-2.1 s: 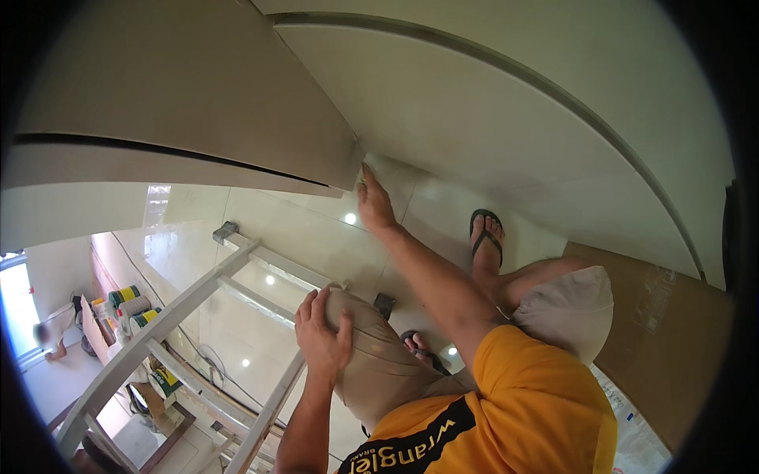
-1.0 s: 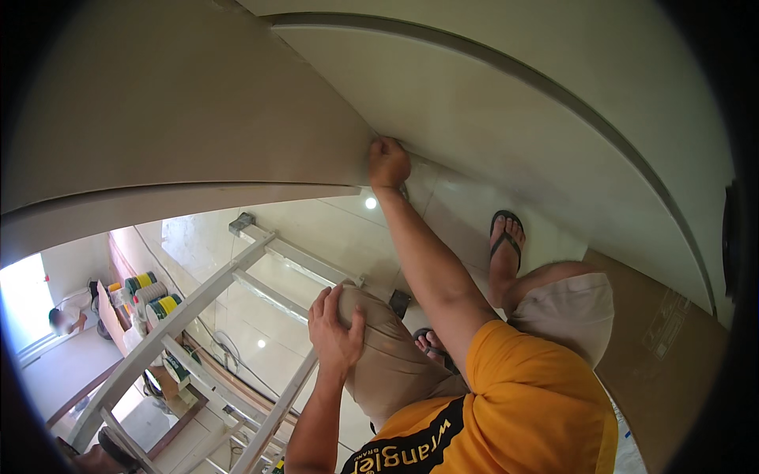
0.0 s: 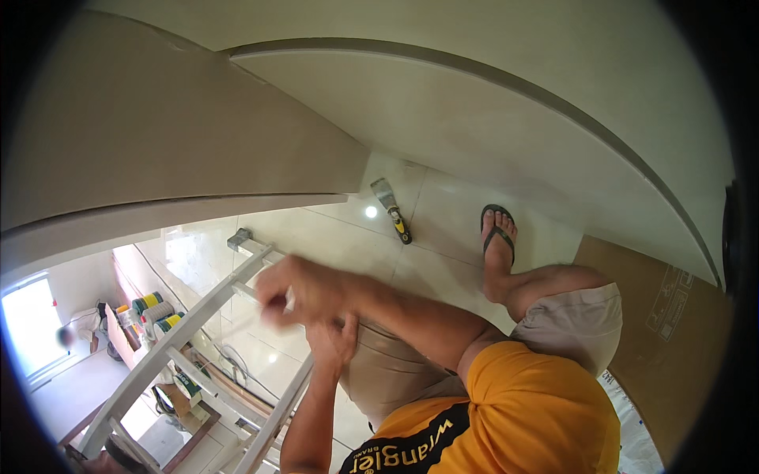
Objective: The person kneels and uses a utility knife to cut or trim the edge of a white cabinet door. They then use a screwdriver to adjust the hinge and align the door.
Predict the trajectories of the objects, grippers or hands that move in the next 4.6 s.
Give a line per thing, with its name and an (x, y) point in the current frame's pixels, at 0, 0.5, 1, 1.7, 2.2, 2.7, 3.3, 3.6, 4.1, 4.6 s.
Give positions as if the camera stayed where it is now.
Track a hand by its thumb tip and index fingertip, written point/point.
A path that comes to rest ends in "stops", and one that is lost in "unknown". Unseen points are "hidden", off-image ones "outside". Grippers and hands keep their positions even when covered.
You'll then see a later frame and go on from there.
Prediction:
putty knife with black and yellow handle: (393, 212) (387, 204) (360, 178) (365, 177) (367, 179) (366, 180) (351, 183) (357, 179) (373, 223) (378, 239)
right hand: (281, 301)/(288, 297) (382, 215)/(394, 193) (358, 189)/(364, 167) (367, 190)/(368, 166) (369, 185)/(370, 162) (366, 185)/(367, 162) (354, 176)/(362, 154) (356, 181)/(365, 163) (380, 213)/(392, 201) (367, 143)/(366, 148)

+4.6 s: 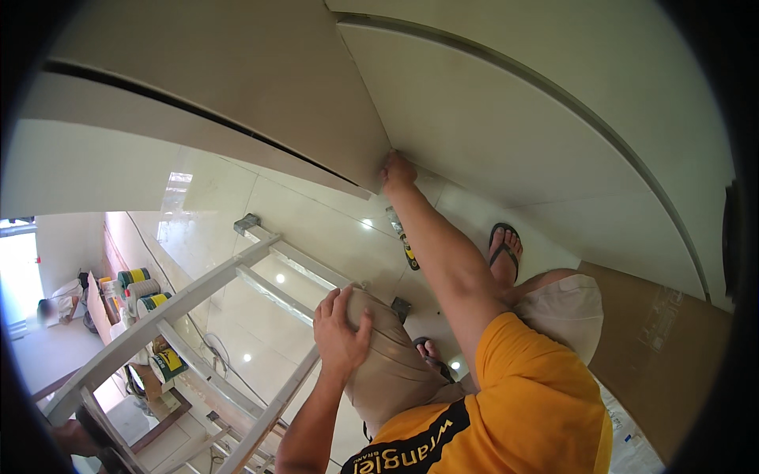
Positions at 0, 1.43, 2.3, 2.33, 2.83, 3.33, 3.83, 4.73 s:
putty knife with black and yellow handle: (402, 237) (401, 223) (419, 305) (419, 305) (430, 291) stops
white cabinet door with metal hinges: (463, 124) (463, 124) (382, 190) (378, 190) (355, 194) (329, 189) (324, 184) (392, 247)
left hand: (367, 312)/(349, 288) (464, 272)/(463, 236) (430, 353)/(418, 356) (401, 353)/(386, 355) (323, 326)/(295, 285) (248, 308)/(248, 274) (246, 319)/(245, 279) (241, 369)/(262, 317)
right hand: (392, 149)/(391, 153) (405, 233)/(415, 227) (429, 311)/(432, 297) (432, 314)/(434, 299) (422, 72)/(422, 66) (399, 32)/(391, 39) (413, 114)/(409, 115) (450, 202)/(455, 202)

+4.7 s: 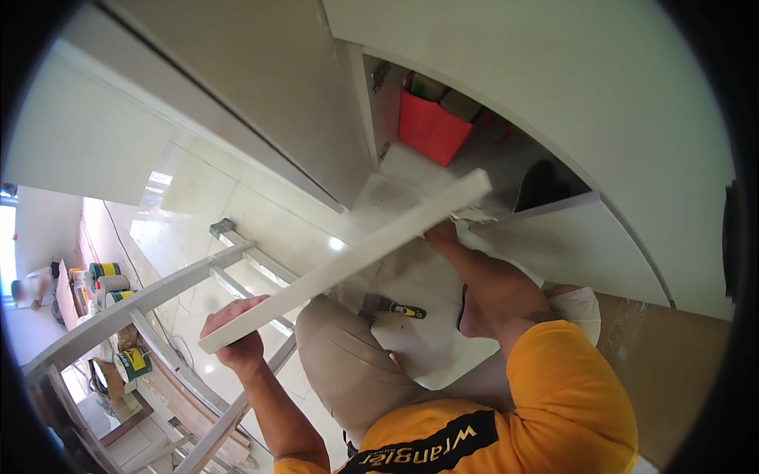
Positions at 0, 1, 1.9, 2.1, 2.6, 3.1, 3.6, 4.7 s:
white cabinet door with metal hinges: (362, 258) (547, 254) (537, 233) stops
left hand: (214, 357)/(237, 310) (551, 226)/(539, 219) (300, 342)/(289, 323) (300, 339)/(294, 320) stops
right hand: (420, 222)/(424, 223) (514, 290)/(530, 295) (354, 180)/(366, 162) (354, 187)/(364, 169) (365, 170)/(367, 162) (365, 167)/(367, 165) (367, 167)/(369, 162) (360, 168)/(367, 163)

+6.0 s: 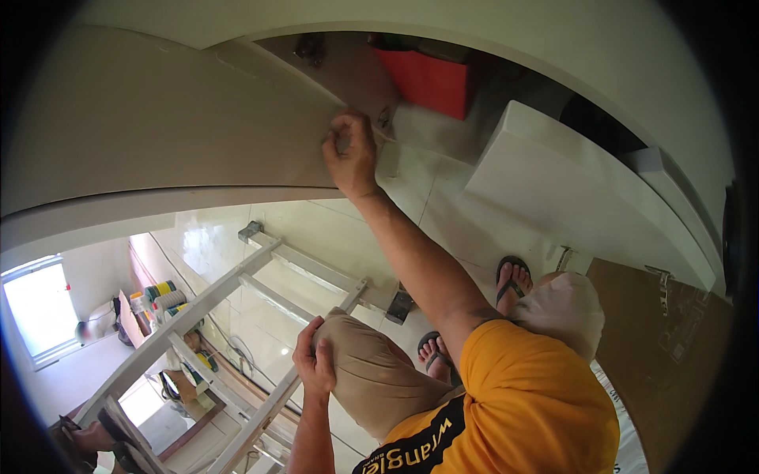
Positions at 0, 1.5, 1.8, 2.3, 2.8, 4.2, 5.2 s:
left hand: (323, 341)/(318, 320) (331, 333)/(328, 314) (329, 330)/(327, 311) (328, 332)/(326, 312) (329, 331)/(326, 313) (313, 202)/(305, 175) (234, 117)/(236, 70)
right hand: (332, 136)/(338, 120) (240, 142)/(264, 83) (253, 98)/(262, 74) (259, 82)/(263, 74) (238, 76)/(244, 60) (359, 187)/(368, 184) (302, 153)/(300, 150)

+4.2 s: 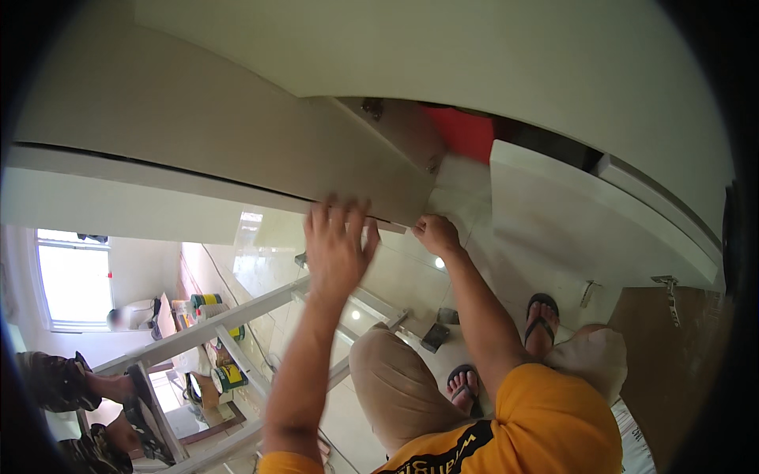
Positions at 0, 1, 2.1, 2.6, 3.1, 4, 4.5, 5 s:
left hand: (368, 225)/(364, 202) (314, 151)/(317, 115) (304, 164)/(310, 141) (313, 157)/(313, 126) (315, 154)/(316, 123) (301, 133)/(312, 115) (289, 144)/(299, 124) (305, 145)/(317, 123)
right hand: (409, 225)/(417, 223) (363, 187)/(361, 185) (328, 172)/(332, 146) (340, 175)/(342, 146) (344, 177)/(347, 144) (341, 179)/(346, 146) (336, 160)/(347, 133) (346, 153)/(349, 133)

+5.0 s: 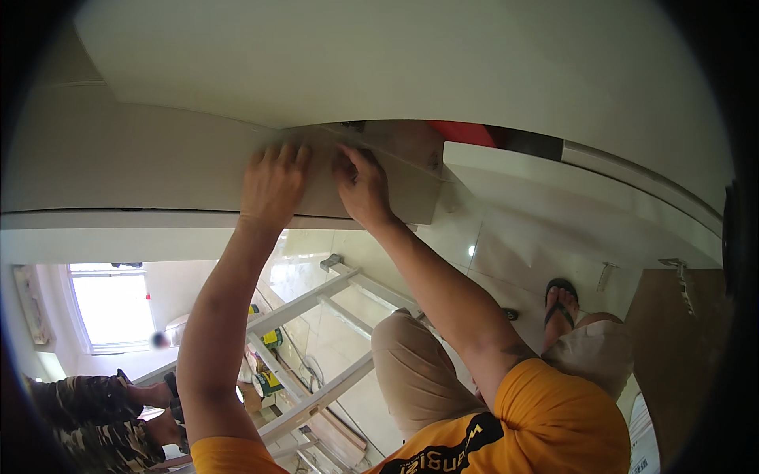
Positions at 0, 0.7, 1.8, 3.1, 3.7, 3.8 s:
left hand: (296, 165)/(304, 143) (297, 167)/(303, 139) (290, 188)/(289, 155) (274, 212)/(278, 177) (322, 187)/(317, 145) (324, 184)/(319, 142)
right hand: (338, 165)/(339, 145) (348, 176)/(345, 157) (330, 173)/(330, 145) (331, 164)/(327, 129) (360, 187)/(356, 154) (373, 189)/(372, 154)

